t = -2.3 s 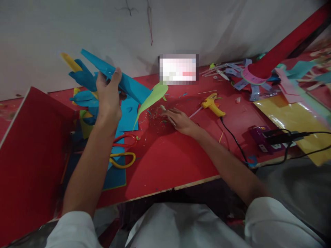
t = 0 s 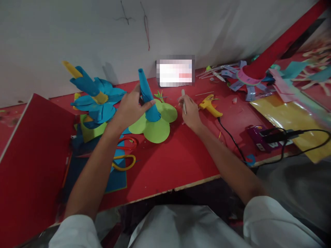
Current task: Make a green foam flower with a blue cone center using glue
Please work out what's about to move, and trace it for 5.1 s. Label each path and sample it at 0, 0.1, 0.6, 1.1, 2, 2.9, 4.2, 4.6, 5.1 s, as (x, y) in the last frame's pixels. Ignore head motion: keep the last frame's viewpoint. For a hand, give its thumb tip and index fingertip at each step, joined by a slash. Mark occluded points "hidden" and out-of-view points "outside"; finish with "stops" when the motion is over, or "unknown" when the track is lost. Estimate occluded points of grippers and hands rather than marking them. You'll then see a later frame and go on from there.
green flower with blue cone: (152, 112) (151, 112) (151, 110) (150, 109) (146, 106) (142, 104) stops
white pen-shaped craft knife: (184, 101) (183, 101) (179, 104) (182, 99) (184, 99) (181, 103) (180, 111) (165, 124) (159, 130)
green foam sheet with cutout: (90, 132) (90, 132) (90, 132) (90, 132) (90, 132) (90, 132) (147, 139) (145, 139) (147, 141)
right hand: (181, 104)/(177, 102) (179, 104)/(177, 103) (176, 107)/(174, 106) (182, 106)/(174, 98) (182, 101)/(177, 99) (180, 102)/(177, 101) (170, 109)/(167, 110) (157, 127)/(161, 127) (154, 135)/(157, 135)

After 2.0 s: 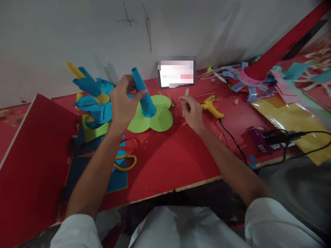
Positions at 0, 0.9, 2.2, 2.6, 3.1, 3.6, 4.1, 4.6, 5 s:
white pen-shaped craft knife: (186, 99) (183, 104) (181, 111) (169, 123) (163, 130) (172, 119) (168, 111) stops
green foam sheet with cutout: (93, 131) (93, 131) (148, 139) (146, 139) (148, 141) (145, 140) (150, 139) (149, 137) (152, 132)
left hand: (150, 86)/(140, 83) (132, 88)/(133, 85) (148, 140)/(153, 129) (153, 145)/(154, 136) (152, 144)/(152, 138) (136, 123)/(138, 124) (143, 132)/(140, 121) (140, 126)/(143, 125) (148, 134)/(147, 129)
right hand: (183, 102)/(178, 100) (181, 103)/(178, 102) (172, 109)/(169, 111) (158, 127)/(163, 127) (156, 136)/(158, 136) (167, 117)/(163, 116) (167, 119)/(161, 117) (156, 142)/(150, 137) (158, 129)/(155, 129)

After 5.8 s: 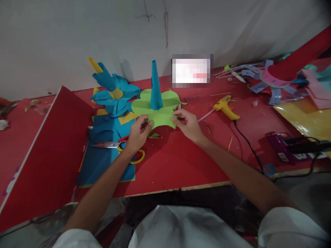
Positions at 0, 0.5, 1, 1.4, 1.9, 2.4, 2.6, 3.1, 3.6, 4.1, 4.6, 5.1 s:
green foam sheet with cutout: (161, 121) (158, 118) (161, 124) (157, 121) (131, 114) (105, 109) (75, 110) (117, 44) (130, 42) (146, 45) (153, 58) (152, 52)
scissors with yellow and red handles: (119, 145) (119, 145) (119, 145) (119, 145) (119, 145) (119, 145) (124, 140) (170, 115) (179, 120) (181, 118) stops
left hand: (153, 122)/(151, 122) (146, 121)/(147, 120) (160, 124)/(156, 130) (160, 126)/(155, 132) (138, 118)/(136, 129) (113, 114)/(116, 122) (90, 115)/(100, 121) (130, 60)/(131, 85) (146, 61)/(144, 79) (154, 66)/(146, 81) (164, 73)/(154, 88) (163, 71)/(152, 84)
right hand: (170, 119)/(172, 118) (165, 124)/(173, 128) (160, 128)/(168, 133) (159, 131)/(166, 136) (150, 136)/(148, 137) (132, 146)/(128, 145) (139, 141)/(137, 139) (160, 136)/(168, 129) (170, 131)/(169, 133) (166, 132)/(174, 132) stops

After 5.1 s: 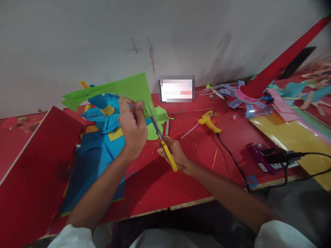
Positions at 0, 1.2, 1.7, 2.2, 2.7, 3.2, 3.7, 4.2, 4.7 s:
green foam sheet with cutout: (132, 87) (137, 85) (134, 83) (136, 84) (136, 84) (136, 84) (144, 87) (148, 90) (151, 92)
scissors with yellow and red handles: (162, 141) (162, 139) (162, 139) (162, 138) (162, 139) (162, 137) (162, 136) (164, 134) (164, 134)
left hand: (143, 100)/(136, 110) (147, 103)/(142, 117) (143, 102)/(140, 117) (146, 103)/(142, 118) (145, 103)/(142, 117) (144, 103)/(141, 118) (151, 107)/(147, 121) (153, 108)/(148, 121) (158, 110)/(152, 125)
right hand: (153, 148)/(161, 149) (153, 147)/(163, 148) (153, 147)/(162, 148) (154, 146)/(162, 147) (154, 146)/(161, 147) (153, 146)/(165, 149) (156, 145)/(163, 146) (157, 143)/(165, 145) (158, 143)/(165, 145)

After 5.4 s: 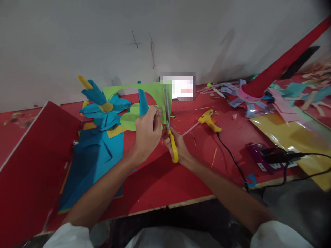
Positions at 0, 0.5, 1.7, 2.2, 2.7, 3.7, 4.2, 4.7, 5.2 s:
green foam sheet with cutout: (155, 91) (157, 93) (157, 93) (145, 85) (138, 81) (135, 81) (145, 90) (147, 91) (147, 91)
scissors with yellow and red handles: (169, 130) (170, 129) (170, 130) (169, 129) (165, 133) stops
left hand: (160, 110)/(155, 124) (163, 113)/(157, 125) (163, 113)/(158, 125) (157, 104)/(149, 120) (146, 95)/(143, 109) (141, 94)/(137, 93) (145, 99)/(139, 91) (146, 101)/(144, 92) (154, 103)/(144, 87)
right hand: (161, 137)/(165, 139) (162, 136)/(165, 137) (159, 138)/(167, 140) (162, 139)/(165, 141) (157, 141)/(165, 143) stops

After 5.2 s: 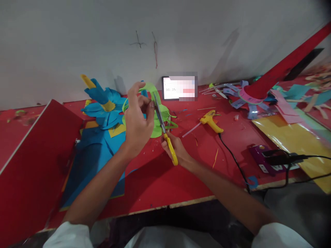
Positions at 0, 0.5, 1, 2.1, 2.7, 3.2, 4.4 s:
green foam sheet with cutout: (152, 90) (152, 92) (153, 92) (148, 85) (147, 83) (147, 83) (132, 83)
left hand: (157, 102)/(148, 86) (156, 102)/(149, 88) (156, 103)/(151, 91) (151, 96)/(149, 105) (157, 102)/(152, 110) (153, 96)/(150, 110) (138, 88)/(135, 105)
right hand: (157, 141)/(166, 144) (157, 141)/(165, 144) (156, 142)/(166, 144) (155, 142)/(166, 145) (157, 142)/(165, 146) (155, 143)/(167, 146) (151, 149)/(164, 149)

